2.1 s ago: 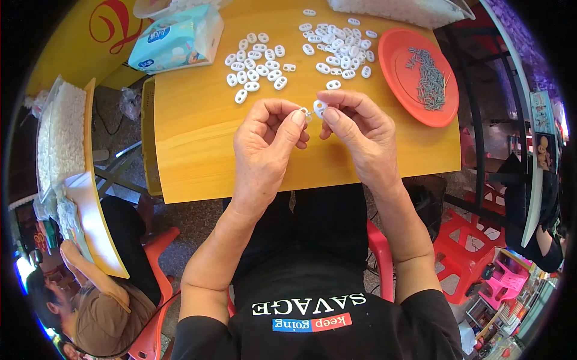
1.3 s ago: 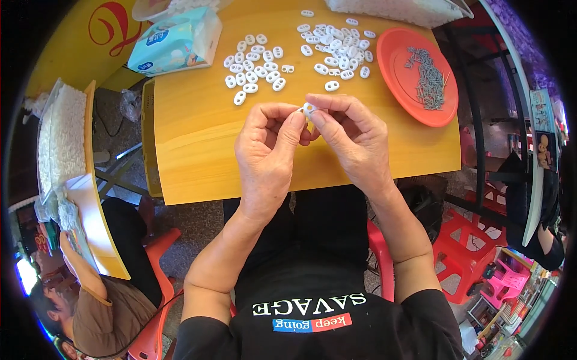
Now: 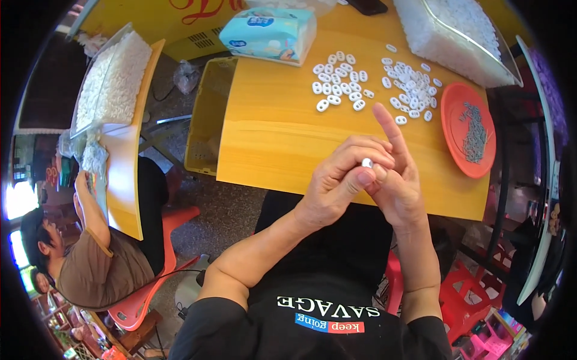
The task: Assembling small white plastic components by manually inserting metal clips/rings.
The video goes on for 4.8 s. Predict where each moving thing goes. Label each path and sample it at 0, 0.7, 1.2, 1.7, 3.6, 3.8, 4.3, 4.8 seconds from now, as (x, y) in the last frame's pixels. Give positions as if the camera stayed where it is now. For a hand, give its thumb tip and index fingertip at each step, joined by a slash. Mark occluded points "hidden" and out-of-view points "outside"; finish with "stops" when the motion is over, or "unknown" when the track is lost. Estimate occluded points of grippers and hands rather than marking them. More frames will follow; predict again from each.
white plastic toggle insert: (369, 94) (369, 94) (366, 91) (376, 116) (374, 141) (374, 141) (376, 142) (392, 137)
small metal spring: hidden hidden hidden hidden hidden hidden (467, 117) (407, 136)
left hand: (374, 173)/(387, 168) (201, 92)/(194, 80) (298, 116)/(297, 88) (366, 130)/(366, 119) (368, 144)/(369, 136) (369, 144)/(370, 137) (369, 144)/(372, 138) (383, 136)/(384, 132)
right hand: (375, 170)/(378, 110) (412, 122)/(411, 114) (371, 92)/(370, 89) (386, 114)/(376, 105) (469, 129)/(470, 126) (467, 124)/(469, 120) (473, 123)/(474, 121) (416, 136)/(412, 136)

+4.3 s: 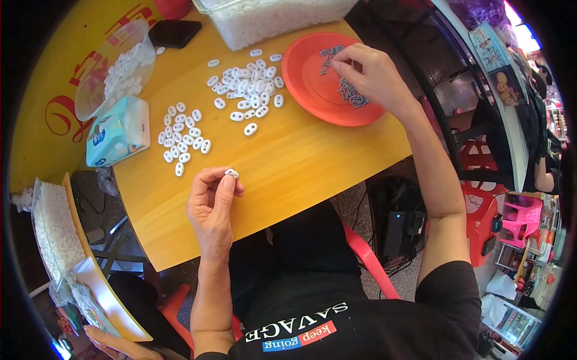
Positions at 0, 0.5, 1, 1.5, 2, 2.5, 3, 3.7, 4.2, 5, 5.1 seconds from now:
white plastic toggle insert: (232, 173) (232, 165) (226, 171) (226, 172) (227, 166) (228, 170) (229, 173) (238, 177) (249, 180) (222, 169) (220, 170)
small metal spring: (330, 65) (250, 149) (238, 163) (237, 165) (237, 161) (239, 166) (240, 170) (247, 176) (256, 177) (231, 164) (229, 164)
left hand: (228, 179)/(229, 170) (226, 169)/(228, 161) (223, 174)/(225, 167) (224, 175)/(227, 168) (227, 169)/(228, 164) (227, 171)/(230, 166) (228, 176)/(231, 171) (240, 180)/(239, 176) (252, 185)/(247, 181) (222, 170)/(224, 166) (221, 170)/(223, 166)
right hand: (339, 66)/(341, 63) (256, 144)/(258, 143) (241, 161)/(247, 157) (241, 164)/(247, 159) (241, 161)/(244, 159) (249, 162)/(250, 154) (251, 171)/(249, 162) (256, 174)/(256, 165) (260, 179)/(262, 177) (253, 137)/(255, 123) (253, 138)/(254, 124)

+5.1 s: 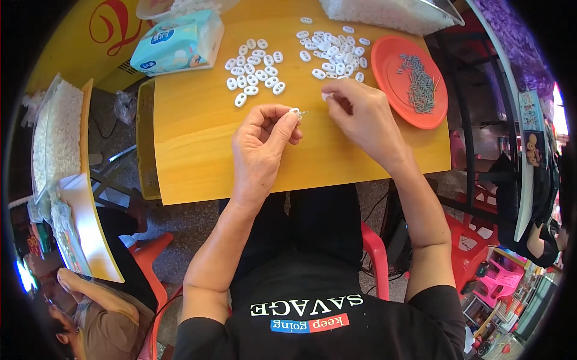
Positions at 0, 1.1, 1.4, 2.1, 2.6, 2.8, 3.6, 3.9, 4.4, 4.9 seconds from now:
white plastic toggle insert: (295, 113) (297, 109) (296, 110) (298, 114) (289, 113) (288, 127) (267, 138) (119, 121) hidden hidden
white oval two-hole shell: (325, 95) (315, 104) (314, 105) (307, 111) (295, 110) (292, 122) (262, 139) (118, 121) hidden hidden
white oval two-hole shell: (318, 74) (318, 74) (318, 74) (318, 74) (318, 74) (318, 74) (318, 74) (318, 74) (309, 77) (284, 95)
left hand: (294, 114)/(294, 112) (296, 112)/(295, 110) (295, 111)/(294, 111) (295, 116)/(297, 117) (282, 119)/(286, 116) (273, 121)/(290, 110) (261, 142)/(272, 123) (128, 119)/(116, 109) (222, 132)/(211, 102) (277, 129)/(278, 108)
right hand: (328, 100)/(331, 89) (322, 113)/(320, 94) (321, 112)/(320, 95) (315, 117)/(313, 103) (304, 115)/(299, 101) (307, 121)/(298, 91) (295, 147)/(292, 86) (340, 94)/(337, 84) (315, 83)/(318, 76) (312, 65)/(308, 55)

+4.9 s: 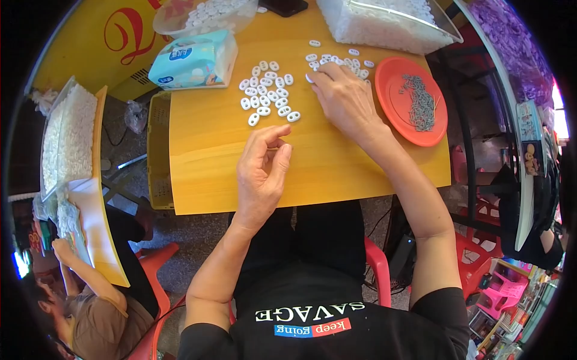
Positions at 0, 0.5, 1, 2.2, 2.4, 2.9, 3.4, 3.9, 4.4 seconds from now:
white plastic toggle insert: (309, 78) (304, 88) (309, 88) (327, 138) (331, 141) stops
left hand: (286, 148)/(288, 129) (289, 149)/(291, 132) (291, 148)/(293, 133) (315, 139)/(315, 133) (318, 142)/(319, 135) (320, 146)/(320, 138) stops
right hand: (319, 87)/(315, 77) (322, 100)/(313, 90) (316, 88)/(317, 84) (406, 109)/(407, 106) (422, 106)/(422, 101) (409, 99)/(408, 95) (409, 99)/(408, 95) (406, 99)/(408, 97) (412, 95)/(414, 92)

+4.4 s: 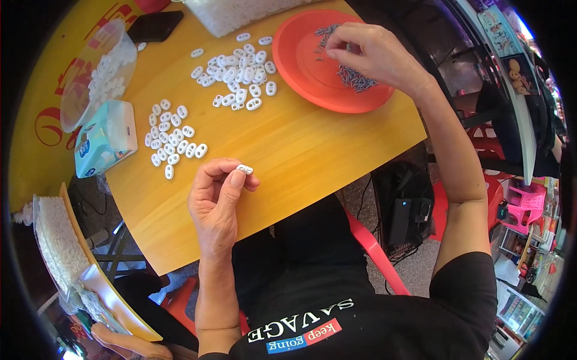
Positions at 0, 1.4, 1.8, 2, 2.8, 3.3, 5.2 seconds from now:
white plastic toggle insert: (244, 169) (249, 170) (251, 170) (251, 170) (252, 169) (252, 169) (220, 192)
small metal spring: hidden hidden hidden hidden hidden (323, 45) (226, 184)
left hand: (238, 174)/(236, 164) (242, 175)/(241, 166) (244, 174)/(243, 165) (244, 174)/(243, 165) (245, 174)/(244, 165) (245, 174)/(245, 166) (212, 195)/(217, 189)
right hand: (336, 50)/(339, 46) (343, 50)/(332, 46) (332, 63)/(332, 58) (333, 66)/(331, 60) (326, 57)/(326, 51) (332, 43)/(334, 43) (227, 178)/(230, 178)

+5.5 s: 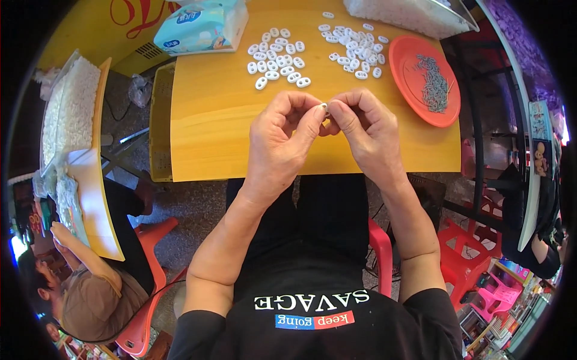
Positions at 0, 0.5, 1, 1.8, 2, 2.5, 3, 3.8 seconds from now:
white plastic toggle insert: (324, 108) (322, 103) (312, 94) (317, 101) (322, 105) (312, 101) (311, 106) (288, 111)
small metal spring: (328, 109) (327, 103) (320, 94) (324, 105) (328, 108) (318, 104) (319, 108) (294, 110)
left hand: (322, 111)/(319, 109) (317, 103)/(320, 102) (310, 95)/(310, 95) (316, 102)/(313, 100) (320, 107)/(318, 104) (311, 102)/(310, 100) (311, 108)/(309, 107) (283, 114)/(282, 108)
right hand: (332, 106)/(332, 109) (334, 99)/(332, 103) (339, 100)/(338, 96) (334, 111)/(337, 105) (337, 115)/(340, 113) (330, 108)/(334, 108) (328, 111)/(332, 107) (304, 83)/(311, 75)

